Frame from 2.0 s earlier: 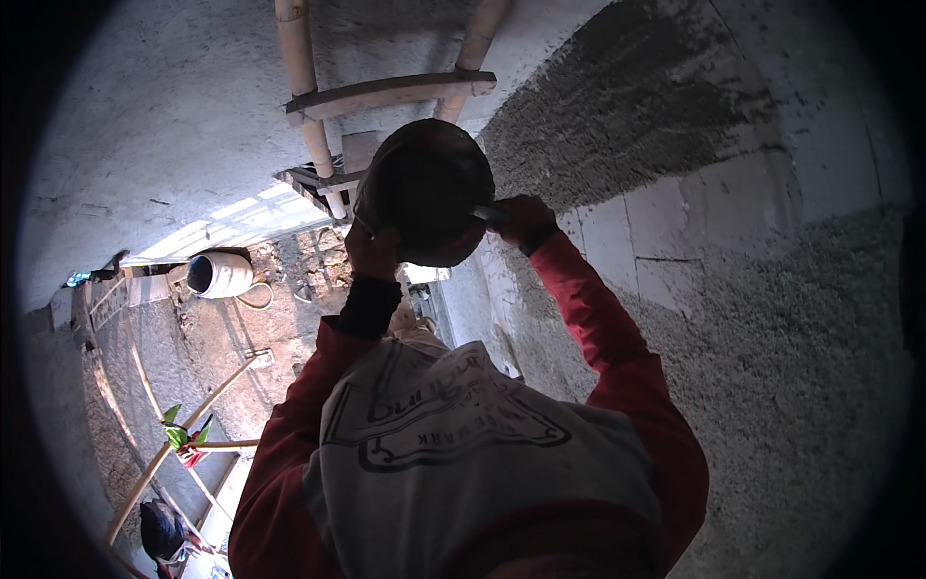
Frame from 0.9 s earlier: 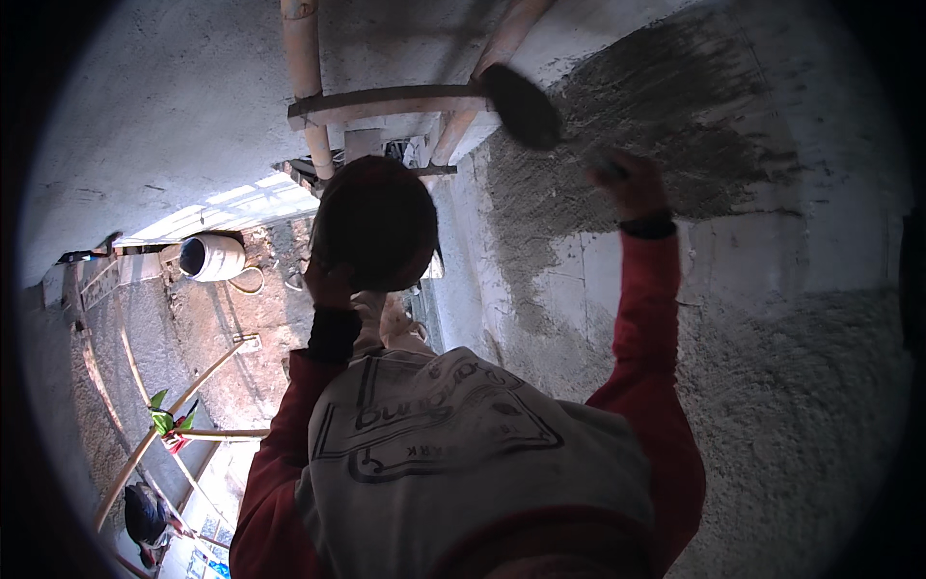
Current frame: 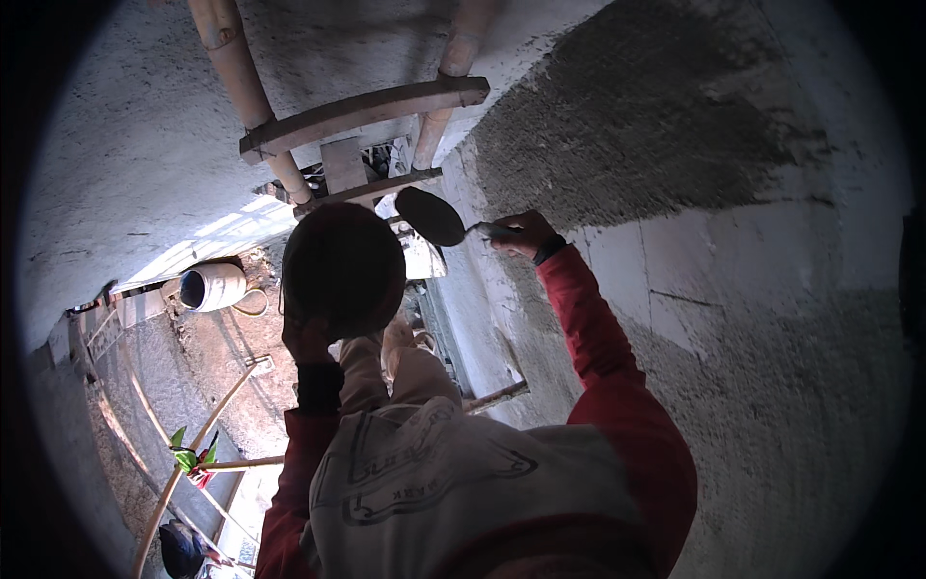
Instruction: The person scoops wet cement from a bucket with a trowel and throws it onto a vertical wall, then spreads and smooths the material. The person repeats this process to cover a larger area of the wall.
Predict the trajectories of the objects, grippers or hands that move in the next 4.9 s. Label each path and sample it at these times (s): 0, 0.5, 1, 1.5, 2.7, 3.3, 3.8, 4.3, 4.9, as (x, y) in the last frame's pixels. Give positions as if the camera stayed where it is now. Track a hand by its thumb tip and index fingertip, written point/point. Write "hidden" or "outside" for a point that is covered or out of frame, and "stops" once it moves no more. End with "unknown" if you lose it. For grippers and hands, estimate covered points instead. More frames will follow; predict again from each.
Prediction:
black cement bucket: (344, 271) (348, 283) (399, 244) (357, 251) (478, 304) (360, 285) (343, 275) (465, 264) (455, 286)
trowel with blue handle: (450, 227) (554, 151) (432, 243) (500, 217) (500, 316) (413, 284) (590, 148) (503, 256) (484, 302)
left hand: (322, 316)/(305, 295) (323, 329)/(311, 307) (365, 288)/(351, 257) (323, 296)/(306, 275) (435, 337)/(426, 297) (332, 328)/(301, 300) (311, 310)/(291, 286) (419, 296)/(410, 250) (403, 325)/(390, 293)
right hand: (496, 243)/(490, 230) (579, 195)/(581, 180) (464, 270)/(464, 253) (563, 239)/(548, 234) (525, 343)/(531, 330) (462, 302)/(453, 297) (599, 205)/(610, 189) (525, 288)/(530, 274) (522, 326)/(519, 309)

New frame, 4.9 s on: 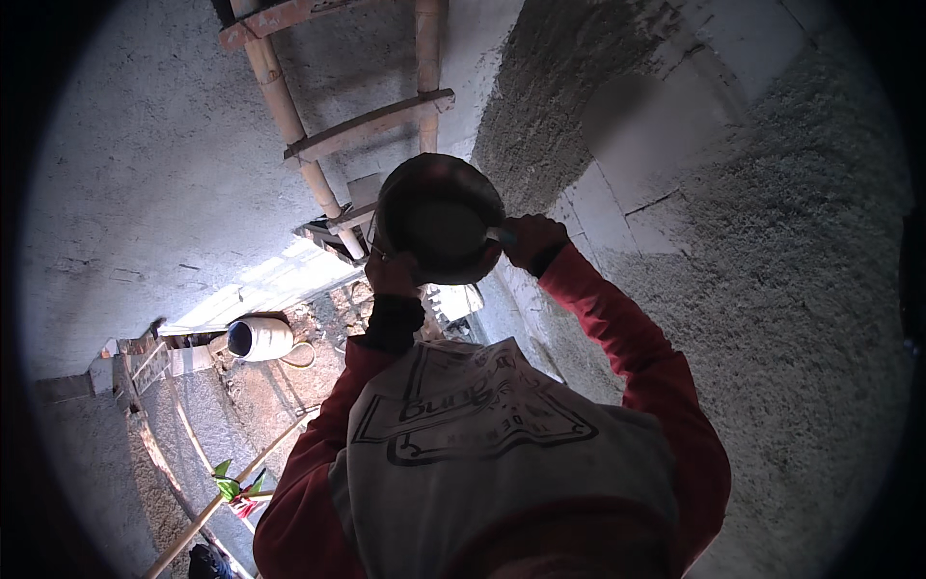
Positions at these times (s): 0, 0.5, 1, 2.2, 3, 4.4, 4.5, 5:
black cement bucket: (440, 219) (386, 219) (378, 225) (385, 222) (432, 204) (355, 216) (355, 218) (423, 189)
trowel with blue handle: (464, 229) (411, 122) (788, 1) (403, 157) (580, 145) (541, 13) outside (465, 170)
left hand: (402, 250)/(393, 233) (358, 260)/(338, 241) (351, 259)/(336, 241) (358, 260)/(336, 238) (395, 238)/(381, 205) (334, 263)/(317, 246) (336, 262)/(318, 244) (401, 222)/(387, 192)
right hand: (499, 243)/(496, 234) (479, 126)/(471, 110) (778, 1)/(773, 5) (473, 169)/(465, 156) (616, 188)/(618, 165) (564, 18)/(565, 21) outside (507, 172)/(508, 166)

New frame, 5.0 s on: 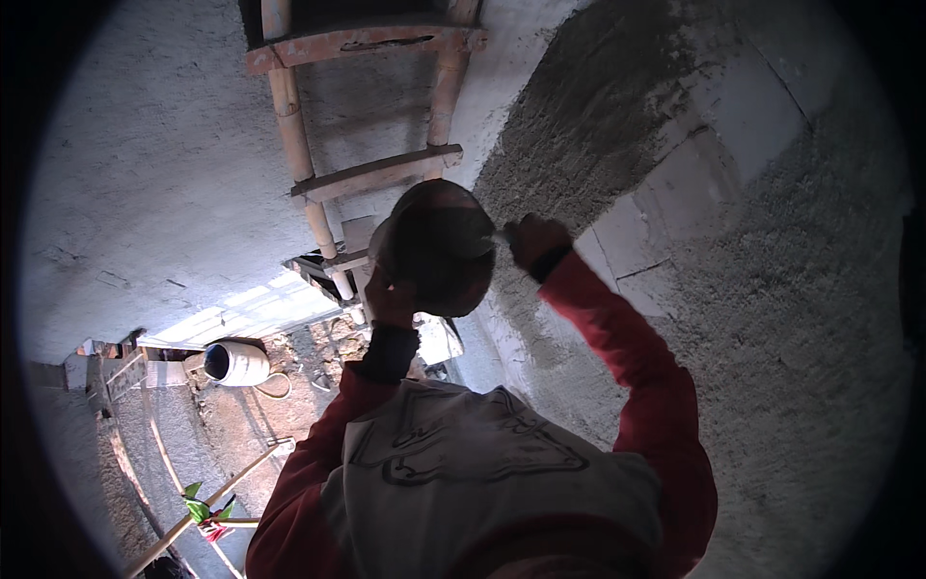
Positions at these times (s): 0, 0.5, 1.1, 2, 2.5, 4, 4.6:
black cement bucket: (434, 249) (441, 270) (406, 259) (353, 253) (373, 252) (455, 251) (388, 248)
trowel with blue handle: (475, 233) (474, 276) (447, 229) (375, 153) (816, 57) (495, 253) (481, 3)
left hand: (411, 279)/(399, 248) (425, 300)/(411, 267) (373, 302)/(355, 277) (332, 296)/(310, 276) (348, 288)/(328, 266) (414, 288)/(395, 258) (357, 284)/(337, 259)
right hand: (515, 239)/(516, 232) (494, 302)/(498, 292) (510, 235)/(492, 227) (450, 167)/(437, 151) (795, 54)/(789, 57) (537, 271)/(533, 263) (555, 50)/(537, 39)

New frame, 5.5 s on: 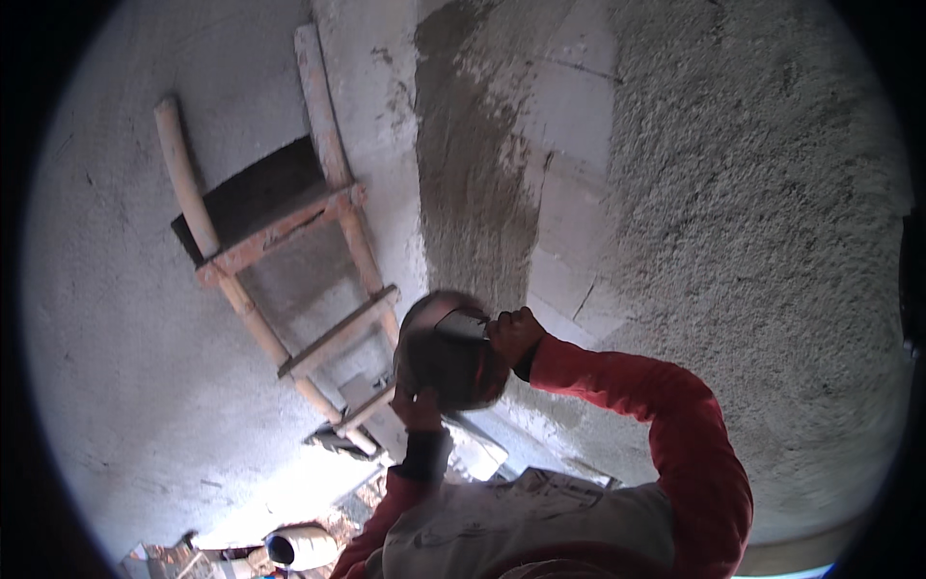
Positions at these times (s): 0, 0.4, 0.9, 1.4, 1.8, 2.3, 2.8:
black cement bucket: (450, 352) (427, 362) (387, 377) (351, 391) (385, 373) (454, 354) (397, 371)
trowel with blue handle: (469, 331) (440, 367) (368, 289) (439, 31) (524, 203) (472, 346) (424, 344)
left hand: (427, 390)/(408, 363) (408, 406)/(385, 384) (370, 422)/(343, 408) (343, 433)/(321, 419) (362, 405)/(347, 391) (435, 392)/(416, 364) (375, 404)/(360, 390)
right hand: (495, 345)/(493, 333) (474, 379)/(465, 362) (429, 285)/(417, 265) (474, 34)/(468, 32) (564, 243)/(562, 238) (493, 372)/(501, 359) (469, 345)/(463, 336)

